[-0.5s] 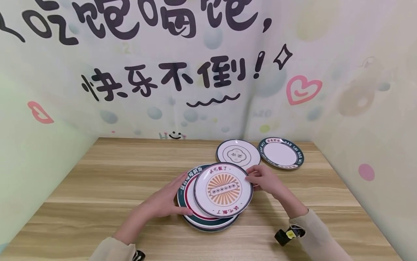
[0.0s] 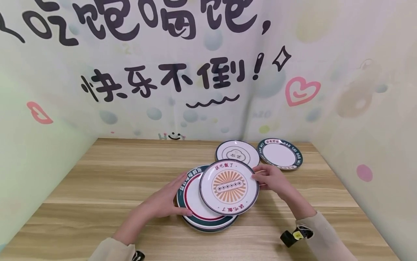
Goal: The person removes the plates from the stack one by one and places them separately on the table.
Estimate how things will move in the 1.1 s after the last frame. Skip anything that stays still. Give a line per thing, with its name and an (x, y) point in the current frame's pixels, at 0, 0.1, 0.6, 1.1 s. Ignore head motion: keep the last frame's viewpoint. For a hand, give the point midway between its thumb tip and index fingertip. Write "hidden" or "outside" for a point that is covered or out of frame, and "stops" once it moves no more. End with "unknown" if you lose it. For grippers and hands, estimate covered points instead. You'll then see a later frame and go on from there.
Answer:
white plate with orange sunburst: (229, 187) (231, 186) (242, 180) (253, 177)
right hand: (250, 174) (252, 174) (264, 170) (275, 169)

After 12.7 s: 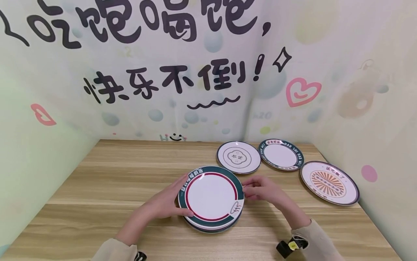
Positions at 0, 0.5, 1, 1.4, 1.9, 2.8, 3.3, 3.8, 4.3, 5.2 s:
green-rimmed plate with red ring: (211, 197) (211, 196) (217, 193) (227, 187) (241, 183) (260, 183) (268, 185) (274, 186) (278, 189) (281, 192)
right hand: (240, 187) (238, 187) (244, 182) (254, 178) (268, 176) (288, 180) (296, 183) (302, 187) (304, 190) (308, 195)

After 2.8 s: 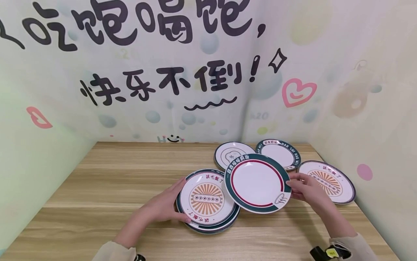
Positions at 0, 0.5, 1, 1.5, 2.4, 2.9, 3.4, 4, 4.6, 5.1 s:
green-rimmed plate with red ring: (257, 183) (265, 185) (272, 186) (275, 189) (278, 192) stops
right hand: (285, 179) (293, 183) (299, 186) (301, 190) (305, 194) (306, 195) (306, 197) (307, 199) (308, 197) (311, 195)

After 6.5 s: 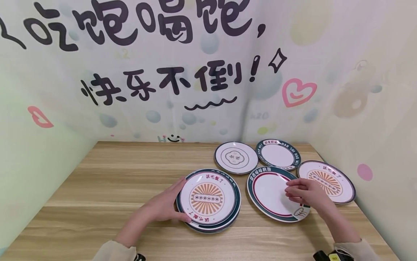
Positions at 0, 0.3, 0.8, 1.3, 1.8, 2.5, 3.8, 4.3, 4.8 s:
white plate with orange sunburst: (207, 199) (207, 199) (207, 199) (207, 198) (206, 198) (206, 197) (196, 196) (195, 186) (194, 177)
right hand: (285, 187) (275, 187) (260, 188) (245, 189) (234, 192) (231, 193) stops

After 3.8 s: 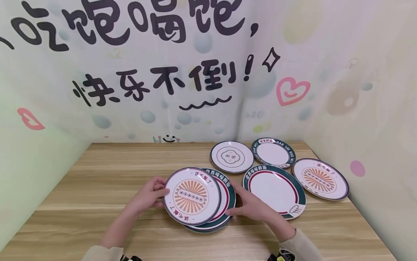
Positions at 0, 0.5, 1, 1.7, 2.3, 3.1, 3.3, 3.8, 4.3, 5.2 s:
white plate with orange sunburst: (192, 196) (191, 186) (189, 177) (189, 167) (189, 158) (186, 154) (184, 153) (183, 154) (184, 155) (188, 157)
left hand: (169, 187) (167, 180) (166, 174) (167, 165) (167, 159) (166, 157) (166, 157) (166, 158) (167, 159) (169, 166)

